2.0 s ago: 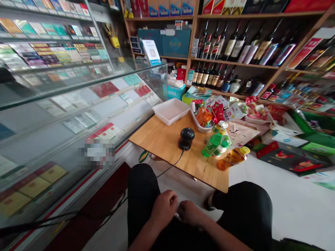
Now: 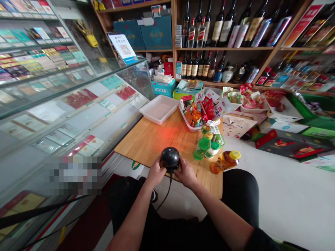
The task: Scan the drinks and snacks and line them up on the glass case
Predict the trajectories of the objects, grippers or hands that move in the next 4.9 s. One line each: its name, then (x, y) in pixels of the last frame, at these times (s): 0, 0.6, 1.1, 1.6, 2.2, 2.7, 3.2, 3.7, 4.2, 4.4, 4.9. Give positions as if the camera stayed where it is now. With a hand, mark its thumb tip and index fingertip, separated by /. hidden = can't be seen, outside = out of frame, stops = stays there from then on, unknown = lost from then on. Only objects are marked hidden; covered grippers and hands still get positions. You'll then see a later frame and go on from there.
green Sprite bottle: (203, 146) (200, 149) (189, 131) (167, 133) (167, 138) (164, 140) (159, 133) (136, 126) (33, 131) outside hidden
left hand: (165, 168)/(166, 155) (154, 154)/(154, 147) (161, 144)/(159, 140) (147, 138)/(146, 136) (148, 138)/(150, 138) (148, 140)/(149, 140) (142, 136)/(140, 139) (125, 144)/(115, 134) (55, 164)/(41, 150) outside unknown
right hand: (176, 171)/(176, 156) (204, 138)/(208, 135) (208, 117)/(208, 120) (187, 124)/(187, 128) (185, 130)/(184, 134) (181, 134)/(182, 137) (176, 122)/(178, 124) (149, 105)/(153, 105) (4, 121)/(16, 107) outside unknown

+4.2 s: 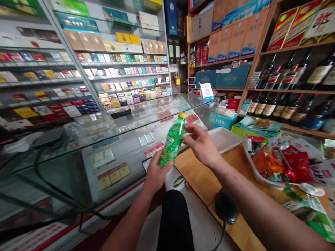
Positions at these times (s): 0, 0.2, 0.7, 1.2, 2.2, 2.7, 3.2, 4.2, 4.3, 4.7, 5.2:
green Sprite bottle: (174, 139) (145, 128) (84, 114) (55, 112) (35, 115) (46, 120) hidden hidden hidden hidden hidden
amber iced tea bottle with yellow cap: outside outside outside outside outside outside outside outside outside (297, 229) (252, 190)
left hand: (173, 161)/(167, 149) (148, 153)/(142, 141) (96, 142)/(84, 132) (75, 138)/(65, 132) (84, 139)/(62, 128) (137, 119)/(137, 120) (217, 150)/(214, 152) outside outside (279, 231)/(267, 217) (239, 189)/(231, 181)
right hand: (181, 136)/(182, 129) (149, 148)/(149, 134) (89, 143)/(88, 128) (71, 139)/(70, 127) outside unknown

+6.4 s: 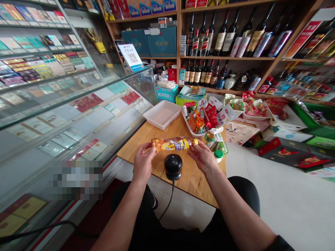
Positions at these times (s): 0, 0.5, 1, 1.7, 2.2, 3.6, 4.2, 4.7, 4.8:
amber iced tea bottle with yellow cap: (173, 144) (173, 143) (177, 143) (180, 145) (178, 144) (36, 192) hidden hidden hidden
left hand: (155, 148)/(152, 145) (158, 148)/(154, 142) (160, 145)/(159, 141) (161, 149)/(163, 148) (159, 148)/(161, 147) (89, 198)/(98, 169) outside unknown
right hand: (194, 144)/(195, 141) (194, 142)/(195, 143) (196, 141)/(198, 140) (195, 144)/(198, 140) (195, 141)/(197, 138) (73, 143)/(75, 136) outside unknown

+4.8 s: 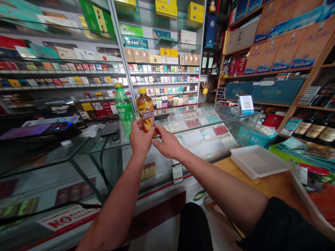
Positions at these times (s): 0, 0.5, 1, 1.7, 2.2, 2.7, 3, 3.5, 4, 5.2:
amber iced tea bottle with yellow cap: (146, 113) (143, 113) (139, 112) stops
green-label tea bottle with white cap: outside outside outside outside outside outside outside outside (313, 216) (294, 216)
left hand: (154, 128)/(143, 120) (148, 139)/(146, 127) (146, 140)/(144, 129) outside unknown
right hand: (154, 141)/(150, 129) (147, 138)/(143, 132) (143, 138)/(140, 130) (216, 157)/(215, 154) (313, 186)/(310, 182) outside outside outside outside outside

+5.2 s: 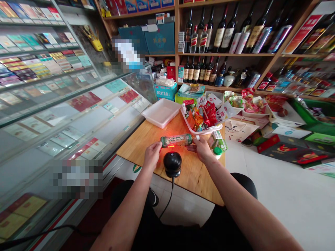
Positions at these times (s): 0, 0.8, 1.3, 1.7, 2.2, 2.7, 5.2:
green-label tea bottle with white cap: (178, 141) (172, 136) (99, 141) hidden hidden hidden hidden
left hand: (162, 143)/(164, 145) (156, 139)/(156, 141) (137, 152)/(130, 136) (74, 172)/(51, 153) unknown
right hand: (192, 139)/(193, 138) (189, 131)/(191, 129) (163, 120)/(166, 117) (40, 142)/(60, 102) unknown

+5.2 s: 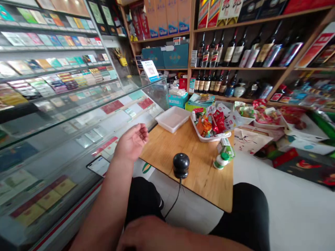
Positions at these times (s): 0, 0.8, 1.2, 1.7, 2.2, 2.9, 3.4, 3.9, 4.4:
small white bottle with green cap: (221, 160) (220, 159) (215, 162) (206, 152) (193, 139) (187, 141) (185, 146) (182, 138) (164, 131)
left hand: (140, 126)/(142, 126) (204, 179)/(203, 185) (204, 172)/(203, 171) (197, 157)/(194, 156) (184, 142)/(182, 139) (179, 141)/(178, 139) (179, 145)/(178, 145) (173, 139)/(171, 140) (159, 141)/(155, 131)
right hand: (131, 247)/(130, 249) (221, 156)/(223, 153) (222, 156)/(221, 154) (218, 154)/(216, 146) (205, 140)/(203, 137) (196, 138)/(194, 145) (194, 144)/(192, 149) (188, 136)/(188, 138) (171, 123)/(171, 119)

